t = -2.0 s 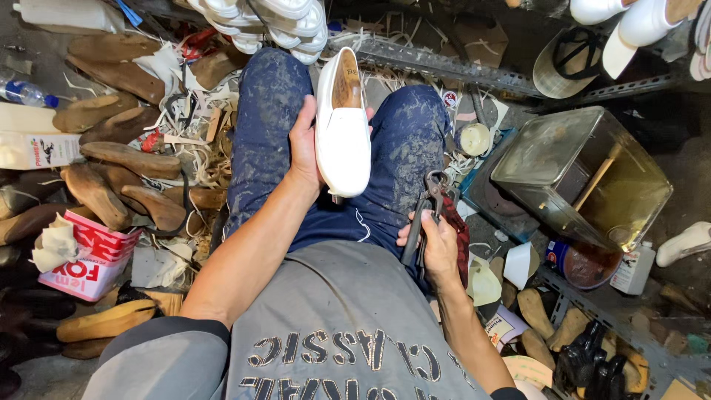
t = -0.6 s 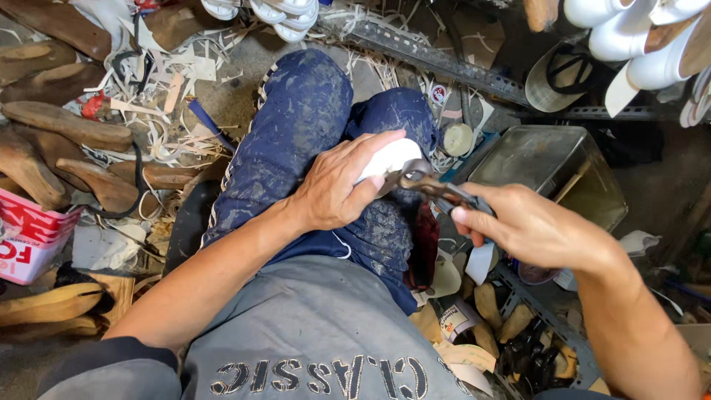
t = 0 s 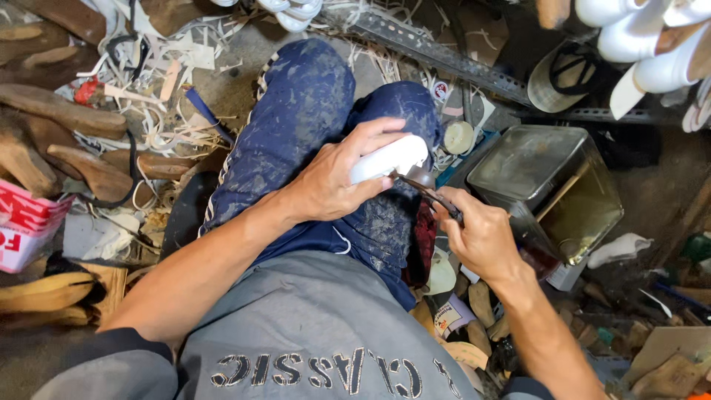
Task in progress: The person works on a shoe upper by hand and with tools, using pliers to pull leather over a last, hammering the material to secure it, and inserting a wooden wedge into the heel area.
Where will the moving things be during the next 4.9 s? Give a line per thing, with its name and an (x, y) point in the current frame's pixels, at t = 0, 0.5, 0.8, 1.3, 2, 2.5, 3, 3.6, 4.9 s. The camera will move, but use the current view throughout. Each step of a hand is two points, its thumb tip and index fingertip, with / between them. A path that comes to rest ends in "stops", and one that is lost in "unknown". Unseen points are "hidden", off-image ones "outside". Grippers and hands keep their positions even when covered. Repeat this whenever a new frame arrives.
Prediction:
white shoe on a dark wooden last: (384, 161) (394, 163) (392, 159) (387, 159) (400, 162) (397, 165) (386, 152) (394, 154) (389, 158)
metal lasting pliers: (427, 192) (438, 193) (438, 188) (422, 200) (440, 190) (424, 208) (418, 191) (423, 188) (407, 202)
left hand: (386, 187)/(400, 123) (393, 185)/(424, 162) (393, 169)/(412, 133) (388, 163)/(409, 137) (405, 169)/(422, 142) (401, 174)/(421, 150) (391, 154)/(413, 130) (397, 157)/(418, 138) (399, 163)/(417, 142)
right hand: (441, 211)/(435, 191) (485, 229)/(468, 192) (478, 214)/(463, 181) (440, 230)/(430, 201) (473, 218)/(451, 187) (444, 242)/(437, 209) (433, 216)/(422, 195) (455, 219)/(437, 192) (415, 225)/(416, 214)

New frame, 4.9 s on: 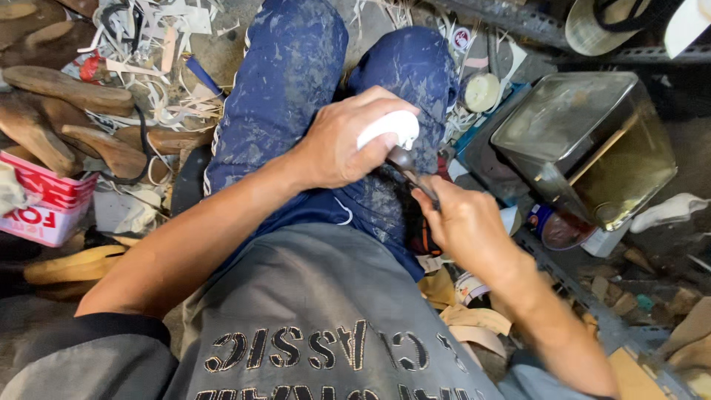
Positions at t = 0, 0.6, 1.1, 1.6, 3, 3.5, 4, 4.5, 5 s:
white shoe on a dark wooden last: (383, 130) (357, 145) (340, 143) (349, 154) (359, 139) (350, 136) (352, 143) stops
metal lasting pliers: (414, 178) (386, 233) stops
cobbler's hammer with wooden handle: hidden outside (566, 47) (561, 174) (493, 140) (455, 134) (460, 127) (465, 135) (484, 120)
left hand: (393, 135)/(415, 110) (446, 154)/(439, 134) (419, 149)/(409, 73) (421, 156)/(418, 78) (390, 93)/(370, 22) (380, 93)/(360, 23) (387, 92)/(365, 21) (385, 93)/(361, 20) (380, 101)/(370, 19)
right hand: (420, 203)/(421, 191) (547, 14)/(539, 5) (536, 64)/(522, 82) (513, 169)/(500, 146) (450, 153)/(455, 128) (410, 126)/(412, 127) (421, 125)/(421, 136) (417, 141)/(426, 140) (432, 143)/(442, 114)

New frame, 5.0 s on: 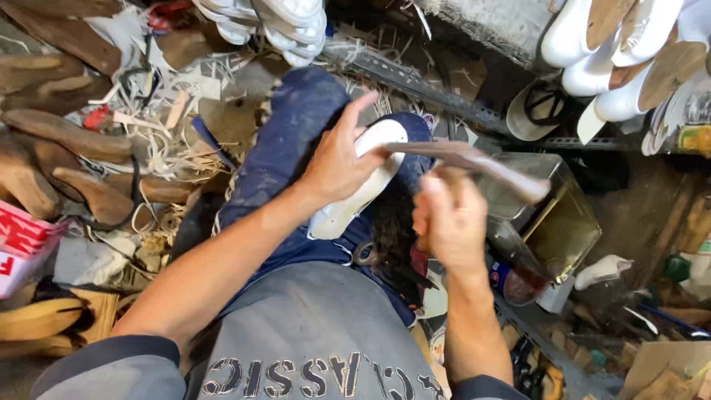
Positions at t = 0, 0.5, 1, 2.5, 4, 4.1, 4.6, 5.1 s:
white shoe on a dark wooden last: (358, 180) (343, 176) (348, 178) (356, 179) (362, 189) (363, 187) (376, 215) (359, 213)
cobbler's hammer with wooden handle: (464, 164) (523, 202) (550, 212) (464, 240) (546, 200) (542, 198) (531, 250) (520, 274)
left hand: (386, 149)/(377, 90) (389, 197)/(382, 132) (392, 199)/(386, 145) (395, 197)/(393, 136) (429, 202)/(417, 182) (428, 203)/(419, 181) (405, 248)/(411, 214) (382, 237)/(390, 214)
right hand: (428, 180)/(434, 160) (492, 196)/(497, 170) (478, 201)/(481, 193) (427, 222)/(425, 218) (495, 199)/(480, 238) (504, 197)/(487, 223) (486, 246)/(476, 260) (466, 262)/(466, 250)

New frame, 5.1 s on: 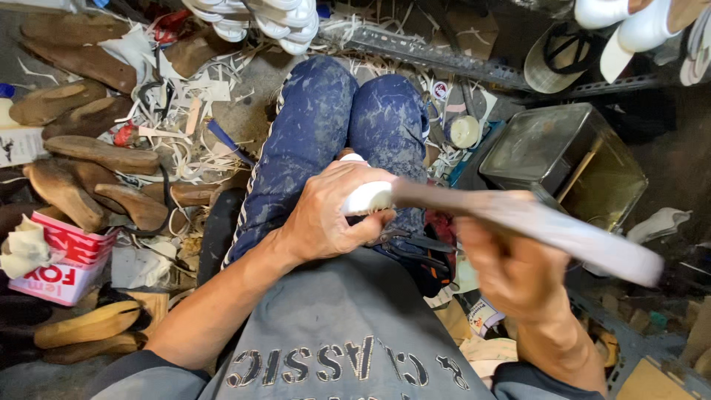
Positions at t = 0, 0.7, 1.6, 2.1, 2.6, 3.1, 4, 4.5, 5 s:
white shoe on a dark wooden last: (361, 189) (332, 190) (363, 170) (368, 174) (365, 172) (366, 170) (368, 167) (377, 201) (406, 148)
metal lasting pliers: (409, 243) (409, 243) (409, 243) (409, 243) (409, 243) (409, 243) (409, 243) (441, 266) (441, 235)
cobbler's hammer with wooden handle: (517, 222) (473, 177) outside stops
left hand: (387, 211)/(392, 186) (347, 211)/(347, 182) (370, 162)/(347, 126) (346, 156)/(346, 128) (349, 169)/(347, 155) (366, 168)/(348, 132) (392, 140)/(372, 101) (383, 227)/(358, 151) (411, 181)/(418, 97)
right hand: (473, 225)/(473, 213) (444, 176)/(437, 229) (408, 121)/(416, 98) (408, 157)/(413, 128) (404, 160)/(409, 137) (404, 161)/(409, 139) (421, 199)/(422, 182) (458, 271)/(410, 262) (430, 257)/(416, 236)

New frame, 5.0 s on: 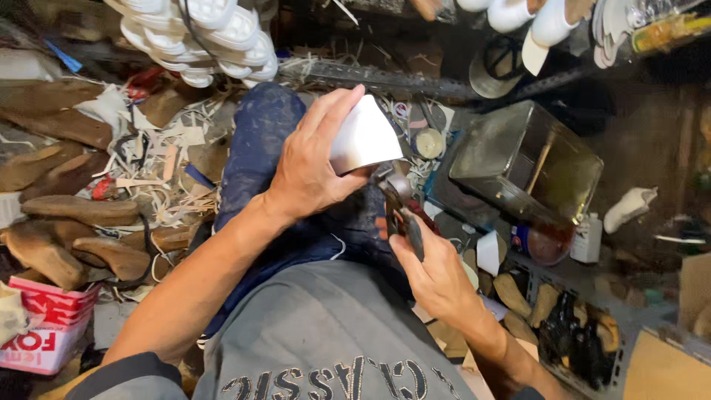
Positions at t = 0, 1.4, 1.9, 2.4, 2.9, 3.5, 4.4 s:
white shoe on a dark wooden last: (358, 139) (367, 151) (372, 118) (328, 193) (322, 201) (313, 129) (333, 134)
metal lasting pliers: (399, 208) (428, 209) (417, 173) (386, 250) (379, 247) (381, 230) (377, 196)
left hand: (369, 170)/(359, 91) (385, 187)/(390, 112) (372, 150)/(369, 75) (336, 220)/(313, 141) (324, 245)/(238, 198) (327, 162)/(293, 88) (332, 170)/(321, 89)
right hand: (398, 238)/(384, 223) (430, 236)/(422, 218) (415, 199)/(417, 203) (382, 264)/(379, 264) (378, 261)/(388, 268) (380, 249)/(376, 252) (372, 216)/(364, 209)

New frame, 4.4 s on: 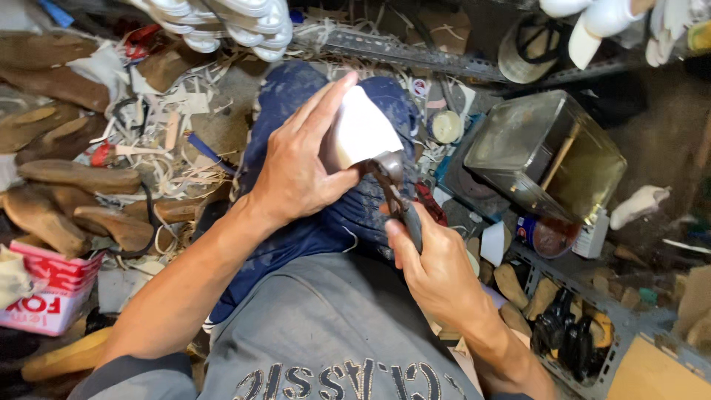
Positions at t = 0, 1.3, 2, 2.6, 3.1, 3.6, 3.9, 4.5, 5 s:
white shoe on a dark wooden last: (358, 131) (337, 141) (357, 146) (336, 146) (348, 149) (345, 147) (339, 152) (341, 160) (343, 156)
metal lasting pliers: (399, 200) (377, 217) (391, 245) stops
white shoe on a light stamped wooden last: hidden hidden outside (629, 138) (457, 252) (458, 247) (461, 250) (504, 204) (520, 186)
left hand: (353, 169)/(349, 80) (348, 155)/(317, 82) (412, 166)/(394, 98) (402, 181)/(411, 117) (402, 202)/(434, 130) (404, 199)/(437, 126) (400, 193)/(433, 123) (405, 190)/(396, 173) (400, 174)/(396, 179)
right hand: (394, 224)/(384, 213) (384, 248)/(386, 236) outside (675, 122)/(576, 94) (472, 249)/(463, 231) (474, 248)/(465, 230) (474, 250)/(467, 232) (502, 212)/(497, 188) (503, 196)/(508, 179)

